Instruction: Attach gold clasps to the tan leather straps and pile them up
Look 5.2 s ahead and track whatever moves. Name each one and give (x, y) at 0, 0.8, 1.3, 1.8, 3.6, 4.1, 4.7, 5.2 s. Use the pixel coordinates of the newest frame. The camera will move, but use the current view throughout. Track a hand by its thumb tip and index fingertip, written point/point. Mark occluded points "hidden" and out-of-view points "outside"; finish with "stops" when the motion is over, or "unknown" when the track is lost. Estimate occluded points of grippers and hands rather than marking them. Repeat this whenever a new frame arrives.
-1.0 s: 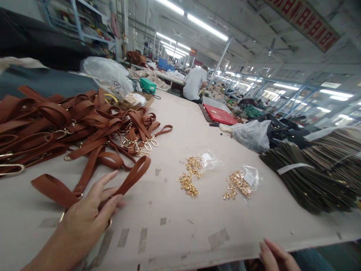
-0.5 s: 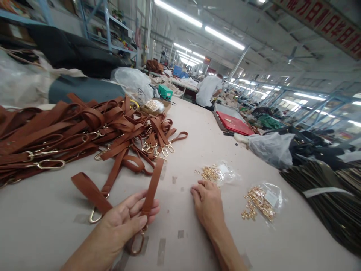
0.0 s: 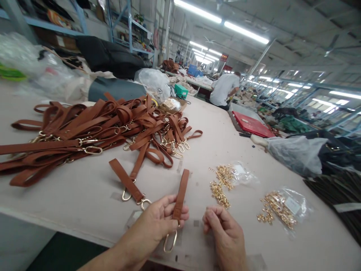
tan leather strap with gold clasp: (179, 202) (203, 219) (222, 224) (218, 214) outside hidden hidden hidden
tan leather strap with gold clasp: (126, 181) (126, 181) (126, 181) (126, 181) hidden hidden (178, 190) (188, 195)
left hand: (185, 222)/(182, 198) (190, 245)/(206, 231) (208, 240)/(214, 228) (206, 222)/(205, 210) unknown
right hand: (207, 211)/(205, 217) (193, 246)/(194, 245) (233, 232)/(232, 231) (263, 218)/(259, 214) outside outside/(280, 270) (215, 195)/(212, 196) (216, 200)/(210, 205)

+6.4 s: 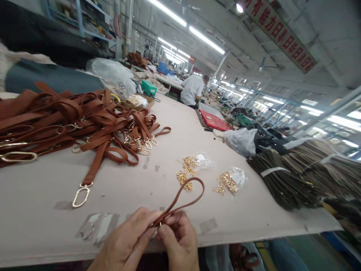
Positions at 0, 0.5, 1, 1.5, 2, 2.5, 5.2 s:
tan leather strap with gold clasp: (174, 205) (174, 193) (175, 194) (175, 196) (175, 199) (179, 202) hidden
tan leather strap with gold clasp: (96, 163) (96, 163) (96, 163) (96, 163) (96, 163) (96, 163) (108, 182)
small gold rivet cap: hidden hidden hidden (191, 200) (164, 214) (163, 218) hidden
left hand: (155, 229)/(168, 214) (164, 207)/(167, 205) unknown
right hand: (164, 226)/(165, 228) (189, 206)/(189, 205) (216, 188)/(211, 185) (193, 201)/(193, 201) (169, 218)/(165, 217) (171, 224)/(161, 224) unknown

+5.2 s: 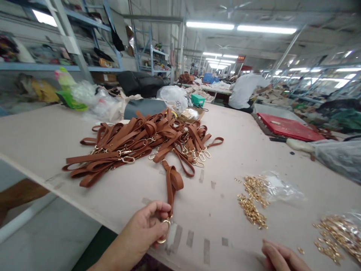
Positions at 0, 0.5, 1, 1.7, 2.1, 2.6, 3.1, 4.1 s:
tan leather strap with gold clasp: (171, 188) (164, 123) (210, 217) (237, 241) (242, 251) (255, 262) (255, 242) (229, 226)
small gold rivet: hidden hidden (240, 270) outside (217, 270) hidden hidden hidden
left hand: (172, 223)/(170, 212) (154, 162)/(148, 148) (209, 252)/(219, 249) outside/(219, 260) outside/(234, 264) outside (235, 248)/(238, 239) (217, 241)/(213, 243)

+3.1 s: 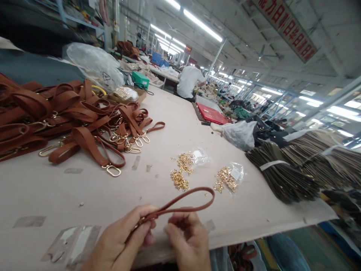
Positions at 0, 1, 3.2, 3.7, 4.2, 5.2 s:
tan leather strap with gold clasp: (175, 206) (154, 204) hidden hidden hidden hidden
tan leather strap with gold clasp: (90, 148) (90, 148) hidden (92, 159) (121, 185) (153, 216)
left hand: (151, 222)/(158, 212) (138, 224)/(136, 227) unknown
right hand: (171, 224)/(173, 221) (210, 192)/(208, 197) unknown

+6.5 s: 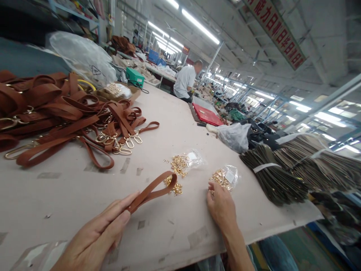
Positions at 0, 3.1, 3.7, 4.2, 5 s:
tan leather strap with gold clasp: (48, 149) (56, 189) (9, 219) (97, 257) outside
right hand: (211, 191)/(209, 185) (177, 210)/(176, 205) (167, 194)/(167, 193) (167, 211)/(166, 217) (139, 261)/(136, 269)

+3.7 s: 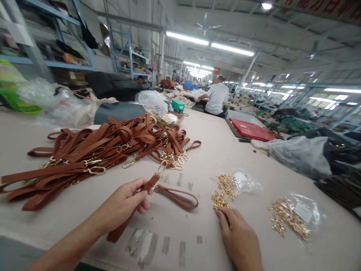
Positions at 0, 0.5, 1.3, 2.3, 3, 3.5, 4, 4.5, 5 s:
tan leather strap with gold clasp: (135, 203) (181, 246) (194, 263) (204, 268) (207, 269) (201, 251) (197, 236) (198, 242) (195, 247)
small gold rivet cap: hidden hidden hidden hidden hidden hidden hidden (218, 251) (205, 250)
left hand: (153, 191)/(156, 194) (186, 250)/(190, 259) outside/(215, 260) outside/(221, 268) outside unknown
right hand: (223, 214)/(221, 214) (226, 232)/(224, 240) outside outside outside (230, 254)/(236, 257) (279, 219)/(274, 217) (225, 263)/outside (215, 261)/(208, 266)

